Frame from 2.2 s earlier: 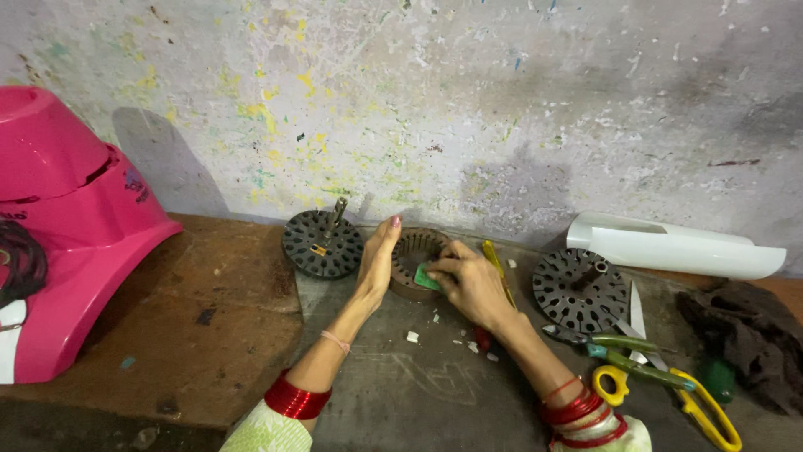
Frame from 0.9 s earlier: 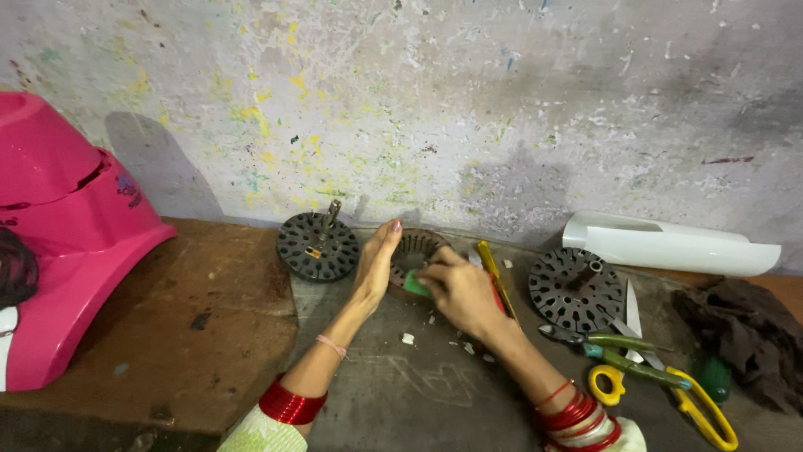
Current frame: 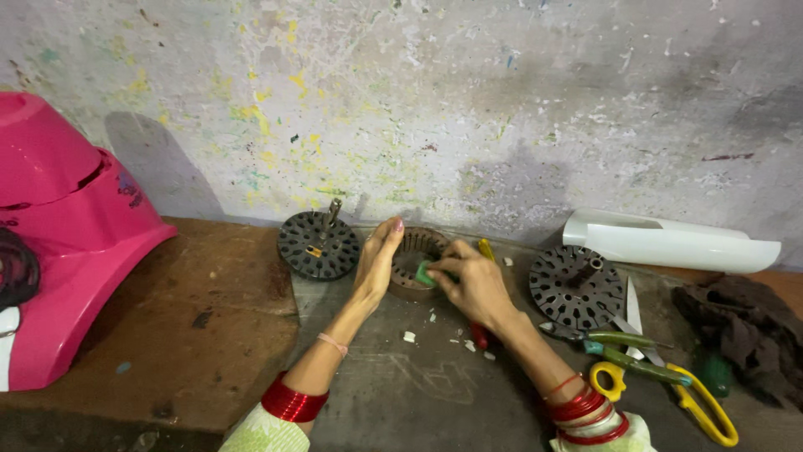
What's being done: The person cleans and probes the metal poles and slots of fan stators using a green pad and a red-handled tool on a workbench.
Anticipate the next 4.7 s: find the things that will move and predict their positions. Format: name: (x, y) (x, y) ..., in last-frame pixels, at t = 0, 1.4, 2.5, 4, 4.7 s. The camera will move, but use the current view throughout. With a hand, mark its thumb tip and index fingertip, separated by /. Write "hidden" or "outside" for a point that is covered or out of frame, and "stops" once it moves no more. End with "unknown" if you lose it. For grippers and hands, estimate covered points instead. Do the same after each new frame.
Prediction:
green abrasive pad: (425, 274) (445, 248) (444, 244) (461, 231) (464, 267)
rusty slotted ring stator: (418, 262) (422, 261) (423, 258) (422, 260) (430, 278)
left hand: (397, 225)/(397, 219) (441, 294)/(405, 232) (441, 293)/(408, 231) (445, 299)/(435, 271) (433, 264)/(411, 225)
right hand: (438, 277)/(437, 267) (449, 261)/(450, 250) (448, 258)/(448, 250) (470, 236)/(473, 230) (461, 274)/(475, 267)

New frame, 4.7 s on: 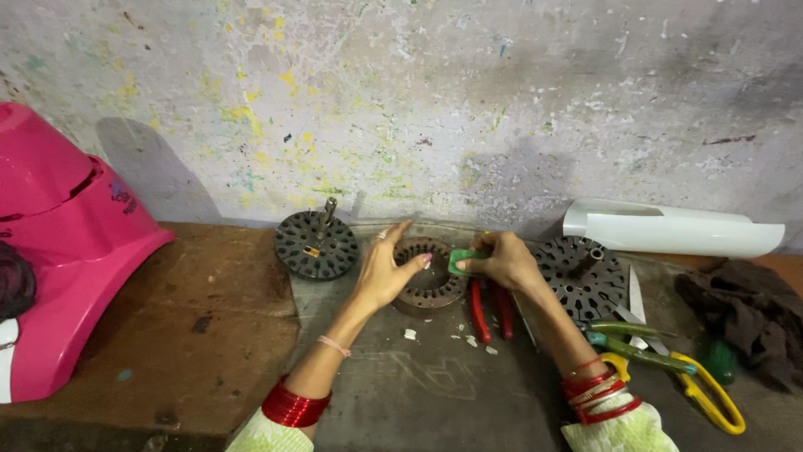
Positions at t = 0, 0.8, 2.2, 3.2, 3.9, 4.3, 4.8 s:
green abrasive pad: (462, 261) (451, 267) (439, 244) (440, 246) (399, 248) (396, 244) (400, 241)
left hand: (430, 259)/(407, 220) (420, 266)/(408, 226) (411, 268)/(407, 223) (412, 270)/(408, 223) (379, 221)/(394, 219) stops
right hand: (459, 268)/(474, 260) (451, 267)/(470, 259) (438, 243)/(463, 244) (440, 251)/(461, 251) (407, 247)/(405, 236) (410, 264)/(400, 253) (412, 257)/(396, 248)

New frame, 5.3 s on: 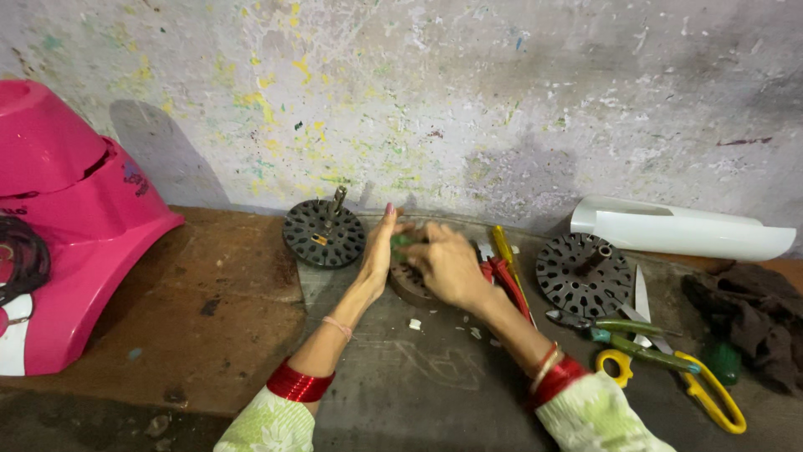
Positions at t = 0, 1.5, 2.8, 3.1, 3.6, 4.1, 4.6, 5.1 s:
green abrasive pad: (399, 242) (408, 258) (407, 266) (410, 268) (417, 245) (405, 266) (419, 240) (407, 264)
right hand: (421, 259)/(406, 250) (432, 268)/(403, 255) (430, 270)/(398, 262) (432, 274)/(397, 265) (436, 261)/(408, 248) (431, 268)/(397, 258) (441, 261)/(412, 244) (430, 272)/(398, 260)

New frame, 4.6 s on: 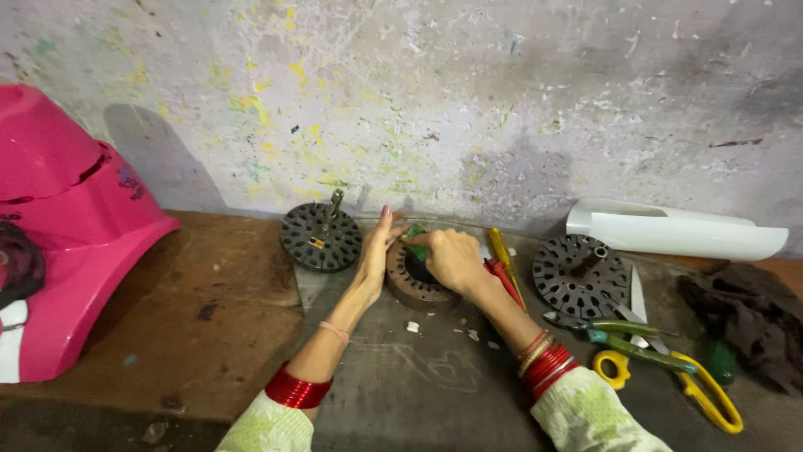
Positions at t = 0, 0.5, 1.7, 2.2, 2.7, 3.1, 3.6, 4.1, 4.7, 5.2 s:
green abrasive pad: (415, 242) (403, 267) (421, 254) (411, 247) (431, 257) (407, 242) (391, 257) (406, 241) (407, 239) (393, 259)
left hand: (385, 210)/(404, 212) (387, 210)/(404, 217) (387, 211)/(406, 218) (399, 229)/(400, 233) (381, 211)/(391, 216) stops
right hand: (438, 263)/(408, 246) (426, 275)/(395, 263) (424, 249)/(421, 231) (406, 257)/(415, 221) (427, 250)/(422, 235) (422, 257)/(415, 248) (406, 266)/(404, 257) (412, 258)/(405, 255) (417, 253)/(413, 247) (410, 266)/(405, 259)

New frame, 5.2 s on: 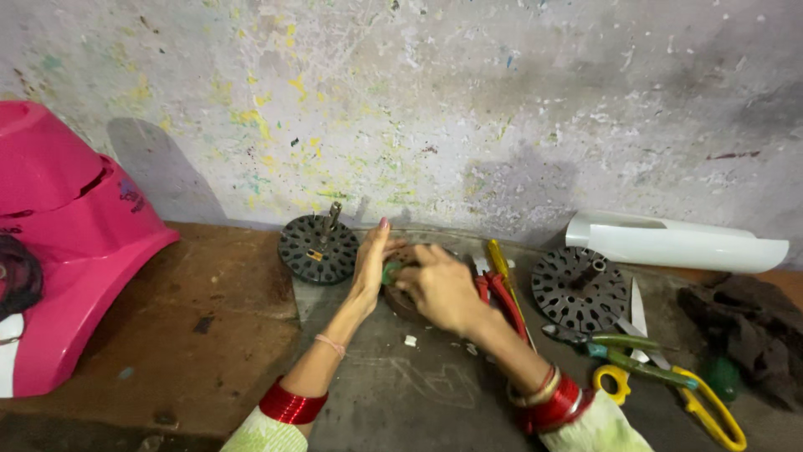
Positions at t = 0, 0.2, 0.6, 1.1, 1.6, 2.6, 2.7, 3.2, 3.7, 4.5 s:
green abrasive pad: (390, 271) (402, 251) (407, 252) (389, 268) (404, 251) hidden hidden hidden hidden hidden
left hand: (380, 224)/(390, 227) (382, 224)/(393, 227) (383, 223)/(392, 224) (384, 225)/(393, 225) (381, 223)/(394, 225) (397, 231)/(402, 232) (401, 229)/(397, 227) (415, 264)/(403, 232) (411, 251)/(402, 235) (416, 272)/(398, 229)
right hand: (407, 279)/(403, 271) (409, 271)/(404, 264) (412, 269)/(406, 259) (409, 279)/(406, 273) (410, 270)/(404, 258) (461, 237)/(464, 235) (448, 256)/(459, 248) (455, 250)/(465, 247) (427, 341)/(417, 286) (476, 278)/(441, 279)

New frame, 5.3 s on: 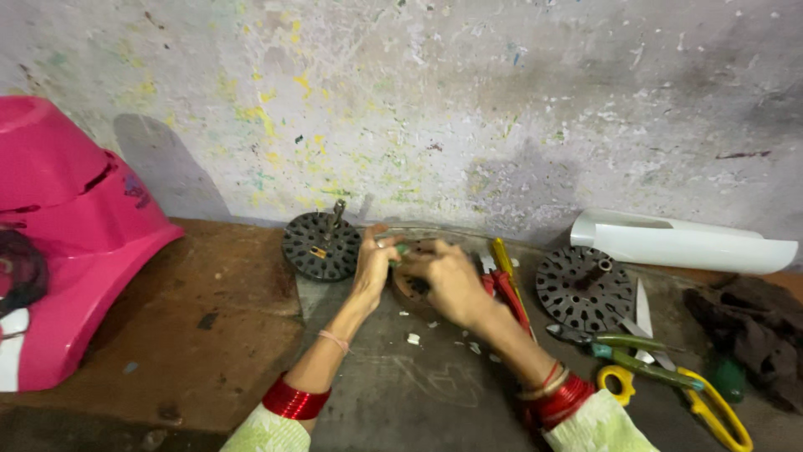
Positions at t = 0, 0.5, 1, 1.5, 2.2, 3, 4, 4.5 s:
green abrasive pad: (399, 255) (408, 240) (403, 249) (401, 241) (400, 242) (394, 257) (399, 243) (396, 255)
left hand: (394, 256)/(386, 224) (392, 224)/(394, 223) stops
right hand: (440, 280)/(403, 262) (443, 276)/(405, 251) (446, 277)/(408, 251) (447, 281)/(408, 256) (439, 281)/(404, 258) (431, 283)/(398, 263) (431, 276)/(401, 257) (423, 280)/(399, 264)

